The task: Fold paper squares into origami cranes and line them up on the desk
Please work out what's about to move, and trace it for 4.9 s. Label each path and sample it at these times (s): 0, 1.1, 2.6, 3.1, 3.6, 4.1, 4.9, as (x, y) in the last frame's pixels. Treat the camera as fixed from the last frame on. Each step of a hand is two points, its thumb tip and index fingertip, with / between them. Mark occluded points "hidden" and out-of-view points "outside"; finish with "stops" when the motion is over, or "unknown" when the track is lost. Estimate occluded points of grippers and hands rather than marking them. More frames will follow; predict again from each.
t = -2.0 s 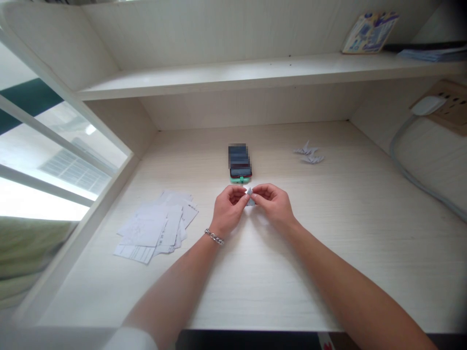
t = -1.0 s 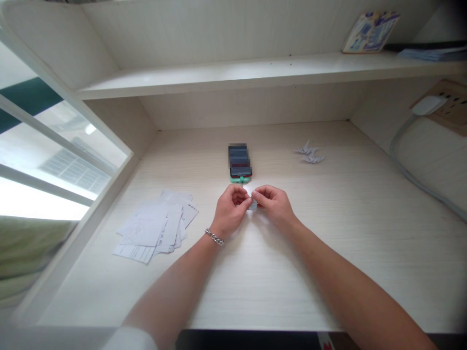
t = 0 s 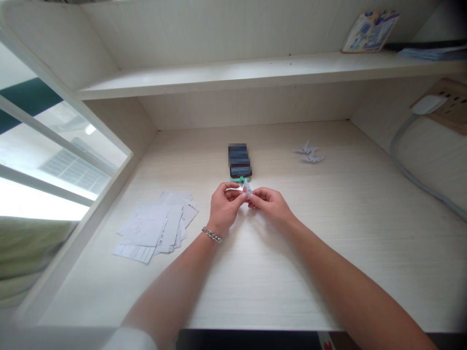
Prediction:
light blue origami crane: (247, 193) (245, 195) (248, 198) (249, 199) (247, 201) (246, 204) (245, 205)
left hand: (248, 195)/(239, 187) (248, 195)/(239, 189) (249, 196)/(249, 193) (250, 196)/(251, 196) (250, 198)/(251, 199) (249, 200)/(249, 205) (249, 203)/(248, 207)

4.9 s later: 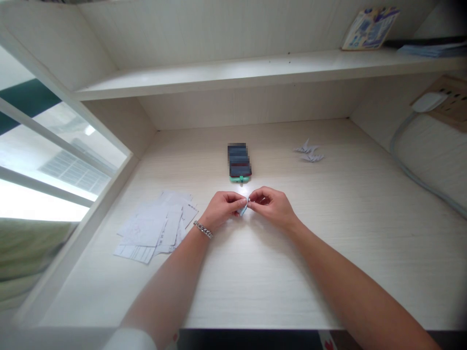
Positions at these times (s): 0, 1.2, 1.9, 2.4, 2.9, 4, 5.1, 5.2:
left hand: (249, 203)/(248, 206) (248, 200)/(248, 203) (247, 196)/(249, 197) (249, 197)/(248, 195) (247, 195)/(246, 194) (248, 193)/(248, 191) (251, 199)/(248, 198) (251, 198)/(249, 198)
right hand: (249, 204)/(250, 201) (251, 203)/(249, 203) (253, 201)/(249, 200) (253, 200)/(248, 198) (252, 197)/(248, 198) (254, 193)/(250, 196) stops

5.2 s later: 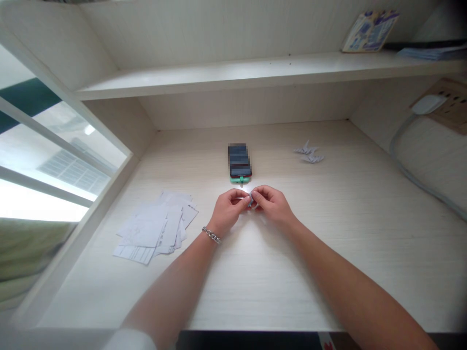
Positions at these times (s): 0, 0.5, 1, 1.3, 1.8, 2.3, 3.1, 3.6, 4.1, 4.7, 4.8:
left hand: (251, 199)/(249, 199) (249, 195)/(248, 199) (248, 197)/(243, 188) (248, 202)/(251, 198) (249, 199)/(248, 198) (248, 196)/(246, 194) (248, 197)/(245, 194) (248, 199)/(250, 196) (249, 198)/(247, 204) (247, 191)/(248, 201) (246, 190)/(248, 199)
right hand: (253, 193)/(252, 197) (253, 194)/(252, 199) (256, 194)/(254, 197) (255, 195)/(254, 198) (251, 196)/(250, 197) (255, 192)/(253, 194) (257, 193)/(253, 193) (254, 197)/(254, 196) (253, 199)/(253, 208) (255, 193)/(255, 200) (257, 192)/(256, 199)

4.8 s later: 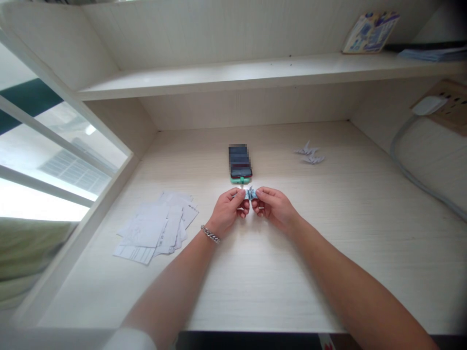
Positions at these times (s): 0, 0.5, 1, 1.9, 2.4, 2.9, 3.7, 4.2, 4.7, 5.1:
left hand: (247, 191)/(248, 199) (244, 191)/(248, 199) (251, 196)/(253, 207) (248, 193)/(251, 202) (246, 192)/(250, 200) stops
right hand: (257, 192)/(256, 199) (259, 191)/(256, 198) (255, 195)/(254, 204) (261, 189)/(260, 203) (262, 186)/(260, 200) (267, 181)/(265, 198) (272, 179)/(261, 195) (261, 187)/(263, 196) (265, 186)/(267, 197) (266, 184)/(268, 196)

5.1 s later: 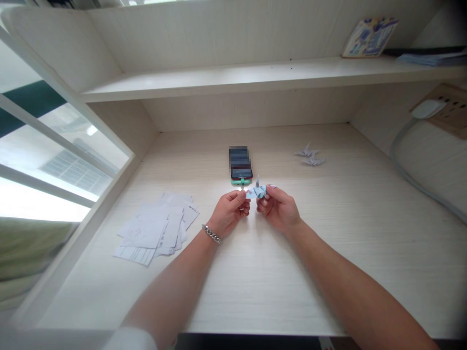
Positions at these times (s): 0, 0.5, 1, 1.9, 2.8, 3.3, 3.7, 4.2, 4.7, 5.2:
light blue origami crane: (258, 193) (258, 193) (258, 190) (255, 191) (250, 191) (248, 187) (249, 187) (264, 181) (321, 176) (317, 172)
left hand: (246, 193)/(247, 201) (242, 191)/(243, 200) (241, 190)/(242, 199) (234, 186)/(241, 192) (242, 191)/(245, 197) (242, 189)/(242, 194) (244, 190)/(243, 196) (246, 190)/(248, 195) (259, 203)/(256, 206) (259, 204)/(256, 206)
right hand: (267, 186)/(269, 198) (266, 186)/(268, 198) (267, 186)/(268, 198) (263, 188)/(264, 197) (262, 185)/(260, 196) (252, 197)/(254, 192) (254, 196)/(253, 193) (270, 187)/(267, 188) (327, 181)/(324, 180) (323, 177)/(320, 178)

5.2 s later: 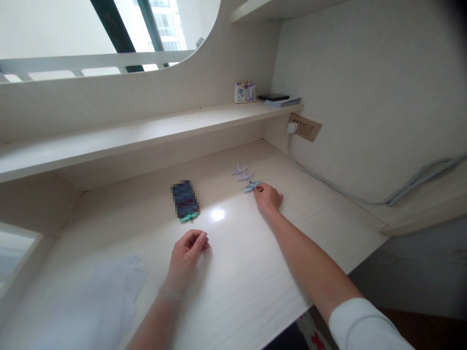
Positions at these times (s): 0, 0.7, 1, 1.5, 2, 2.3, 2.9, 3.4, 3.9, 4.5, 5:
white paper square: (85, 306) (85, 306) (85, 306) (85, 306) (85, 306) (85, 306) (85, 306) (58, 337) (174, 255) (201, 240) (206, 245)
left hand: (207, 236)/(207, 239) (207, 237)/(208, 239) (207, 237)/(208, 239) (207, 236)/(207, 239) (208, 237)/(207, 240) (192, 253)/(193, 255) (83, 328)/(61, 332) (62, 338)/(59, 336) (177, 268)/(184, 254) (189, 244)/(187, 239) (192, 255)/(193, 247)
right hand: (257, 188)/(256, 189) (256, 187)/(255, 188) (255, 187)/(255, 188) (255, 188)/(256, 188) (245, 214)/(245, 216) (227, 229)/(227, 229) (213, 237)/(214, 237) (214, 239)/(214, 239) (180, 265)/(185, 257) (210, 229)/(213, 231) (217, 234)/(217, 226)

